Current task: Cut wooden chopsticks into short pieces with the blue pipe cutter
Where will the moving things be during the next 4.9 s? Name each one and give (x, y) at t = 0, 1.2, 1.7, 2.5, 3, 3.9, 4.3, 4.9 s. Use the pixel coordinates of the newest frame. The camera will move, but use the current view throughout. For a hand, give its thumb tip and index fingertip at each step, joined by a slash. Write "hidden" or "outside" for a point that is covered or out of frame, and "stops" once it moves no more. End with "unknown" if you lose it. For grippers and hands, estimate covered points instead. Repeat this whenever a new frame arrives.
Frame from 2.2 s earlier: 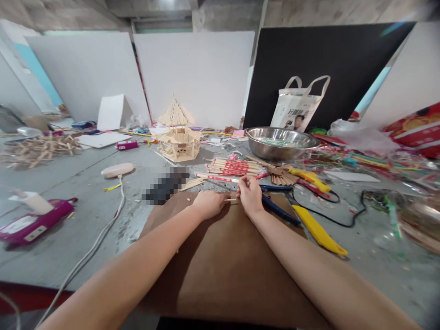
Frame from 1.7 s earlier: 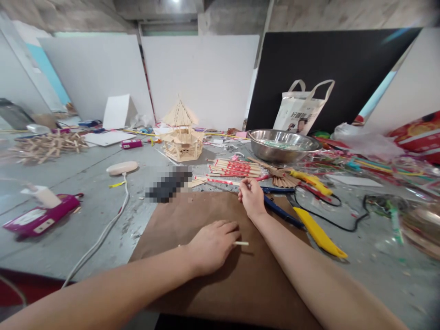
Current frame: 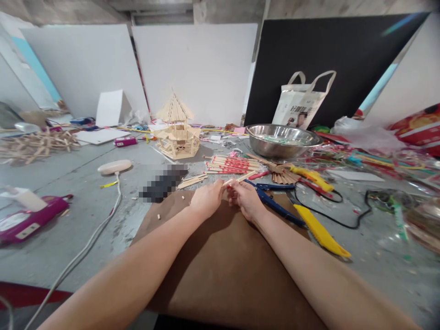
wooden chopstick: (237, 179) (288, 169) (223, 197) (234, 176) (216, 180) (234, 162) (233, 162) (231, 166)
wooden chopstick: hidden (288, 170) (220, 198) (233, 176) (214, 180) (220, 164) (221, 164) (216, 170)
short wooden stick piece: hidden hidden (216, 181) (213, 174) (197, 167) (225, 188) (227, 190) (223, 192)
red and clear chopstick wrapper: (232, 182) (222, 177) (229, 182) hidden hidden hidden hidden hidden
left hand: (225, 187)/(220, 190) (208, 179)/(202, 184) (218, 184)/(216, 190) (218, 177)/(217, 178) (207, 166)/(209, 176) (225, 184)/(225, 184) (225, 185)/(226, 185) (227, 188)/(231, 185)
right hand: (234, 178)/(231, 184) (298, 160)/(282, 164) (233, 194)/(223, 181) (236, 182)/(236, 173) (228, 192)/(226, 188) (229, 185)/(226, 188) (230, 184)/(226, 185) (226, 192)/(222, 192)

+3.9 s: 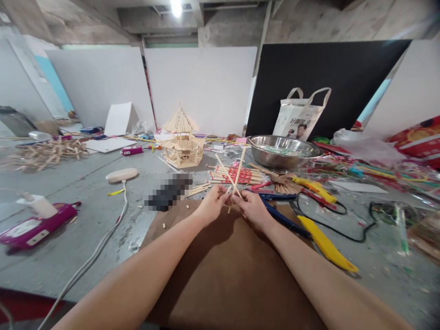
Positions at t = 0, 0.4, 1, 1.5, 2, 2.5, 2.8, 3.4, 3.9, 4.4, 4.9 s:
blue pipe cutter: (274, 206) (274, 206) (274, 206) (274, 206) (274, 206) (274, 206) (274, 206) (274, 206) (274, 206) (265, 203) (268, 173)
wooden chopstick: (239, 172) (237, 172) (235, 177) (224, 179) (229, 177) (227, 180) (229, 185) (243, 194) (283, 257) (225, 180) (223, 181)
wooden chopstick: (229, 177) (230, 176) (224, 182) (225, 190) (229, 193) stops
short wooden stick piece: (230, 198) (231, 200) (228, 202) (225, 200) (225, 200) (228, 203) (230, 209) (244, 223) (258, 288) (225, 204) (223, 205)
left hand: (230, 194)/(229, 194) (230, 196)/(230, 195) (232, 198)/(235, 195) (227, 194)/(228, 197) (228, 197)/(227, 200) (231, 198)/(230, 201) (236, 200)/(233, 202) (248, 210)/(248, 210) (269, 269)/(273, 277) (231, 193)/(227, 195) (229, 194)/(226, 197)
right hand: (234, 196)/(231, 198) (234, 194)/(230, 195) (230, 202)/(227, 202) (237, 196)/(235, 190) (232, 202)/(227, 203) (260, 177)/(252, 182) (262, 177)/(259, 181) (257, 153)/(249, 158) (249, 140)/(243, 146) (265, 211)/(273, 204) (273, 182)/(274, 176)

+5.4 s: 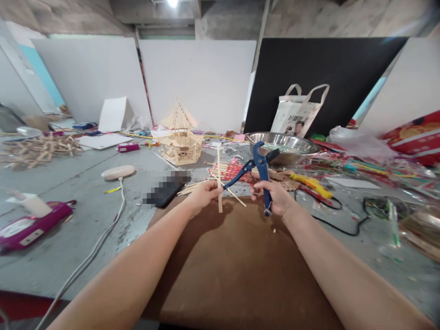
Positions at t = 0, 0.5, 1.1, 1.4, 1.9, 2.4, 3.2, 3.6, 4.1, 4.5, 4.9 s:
blue pipe cutter: (258, 172) (259, 176) (259, 175) (250, 179) (239, 188) (235, 189) (235, 189) (235, 191) (242, 207) stops
wooden chopstick: (219, 179) (224, 181) (218, 175) (223, 171) (226, 169) (228, 171) (228, 173) (227, 175) (214, 191) stops
left hand: (226, 189)/(223, 191) (228, 193)/(226, 194) (220, 190)/(219, 191) (221, 190)/(221, 194) (217, 187)/(216, 187) (215, 188)/(214, 186) (214, 189)/(214, 186) (216, 189)/(215, 186) (214, 193)/(213, 195) (214, 196)/(213, 197) (215, 197)/(213, 198)
right hand: (254, 187)/(252, 180) (254, 194)/(251, 187) (256, 189)/(256, 176) (253, 193)/(256, 176) (246, 199)/(246, 182) (244, 203)/(243, 185) (243, 203)/(243, 194) (241, 203)/(243, 198) (237, 211)/(241, 214) stops

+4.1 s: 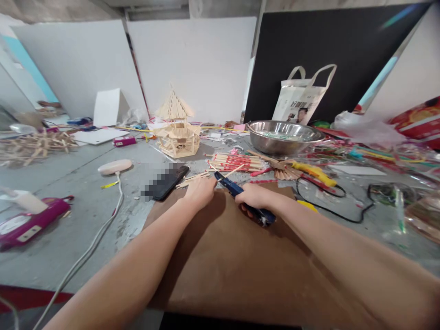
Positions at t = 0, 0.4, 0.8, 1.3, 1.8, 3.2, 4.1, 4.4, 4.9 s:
blue pipe cutter: (242, 197) (240, 197) (240, 197) (243, 197) (245, 198) (245, 199) (261, 171) (264, 177) (268, 179)
short wooden stick piece: hidden hidden hidden hidden hidden hidden (207, 183) (214, 184) (217, 185)
left hand: (213, 184)/(213, 187) (213, 188)/(212, 189) (214, 188)/(212, 189) (214, 188)/(212, 190) (213, 188)/(211, 190) (219, 181)/(214, 186) (213, 174)/(212, 177) (216, 176)/(213, 174) (218, 177)/(218, 175)
right hand: (237, 201)/(241, 205) (237, 203)/(240, 205) (236, 203)/(240, 205) (237, 203)/(240, 205) (236, 203)/(240, 206) (238, 205)/(241, 207) (245, 180)/(256, 178) (253, 181)/(270, 174) (232, 173)/(232, 174)

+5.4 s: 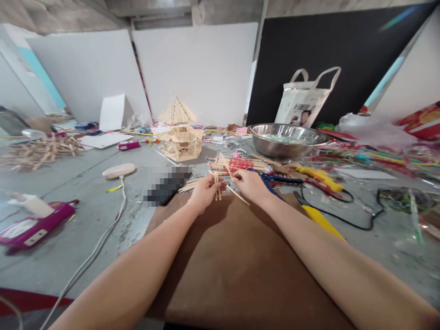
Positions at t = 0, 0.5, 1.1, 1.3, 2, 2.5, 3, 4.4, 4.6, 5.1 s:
wooden chopstick: (217, 187) (223, 189) (225, 189) (225, 189) (226, 190) (216, 184) (215, 180) (231, 196) stops
short wooden stick piece: (220, 190) (225, 190) (227, 191) (227, 191) (227, 192) (218, 187) (217, 182) (228, 199) stops
cut length of wooden chopstick: (230, 171) (230, 186) (230, 186) (230, 186) (230, 187) (236, 175) (239, 182) (233, 196) stops
left hand: (224, 183)/(223, 182) (230, 188)/(231, 188) (230, 189)/(232, 188) (231, 190)/(232, 189) (231, 191)/(233, 190) (221, 180)/(222, 180) (219, 179)/(218, 185) (237, 201)/(238, 204) stops
right hand: (233, 180)/(232, 182) (232, 198)/(228, 198) (231, 199)/(228, 201) (231, 199)/(229, 201) (231, 200)/(230, 202) (243, 184)/(241, 184) (244, 184)/(242, 185) (231, 192)/(230, 195) stops

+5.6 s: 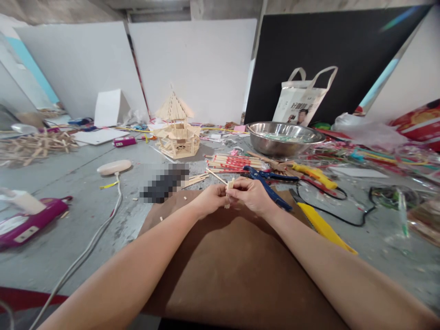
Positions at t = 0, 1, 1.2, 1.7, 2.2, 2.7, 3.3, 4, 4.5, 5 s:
blue pipe cutter: (268, 183) (262, 180) (263, 180) (253, 157) (251, 159) (258, 166) (231, 178) stops
wooden chopstick: (228, 192) (217, 181) (217, 180) (220, 181) (224, 187) (222, 177) (209, 172) stops
short wooden stick piece: (227, 195) (215, 183) (216, 183) (219, 183) (223, 189) (220, 179) hidden hidden hidden hidden
cut length of wooden chopstick: (230, 192) (219, 177) (219, 177) (222, 178) (226, 184) (224, 175) hidden hidden hidden hidden
left hand: (238, 200)/(238, 199) (221, 184)/(220, 188) (221, 184)/(221, 187) (226, 185)/(226, 186) (229, 192)/(229, 196) (221, 184)/(221, 190) (208, 177)/(208, 177) (209, 177)/(209, 175) (209, 178)/(210, 178) (211, 180)/(209, 183)
right hand: (228, 191)/(227, 193) (259, 188)/(268, 184) (268, 192)/(272, 189) (259, 172)/(259, 169) (251, 179)/(249, 172) (248, 178)/(247, 172) (240, 194)/(239, 175) (241, 194)/(238, 179) (243, 193)/(241, 180) (240, 192)/(243, 188)

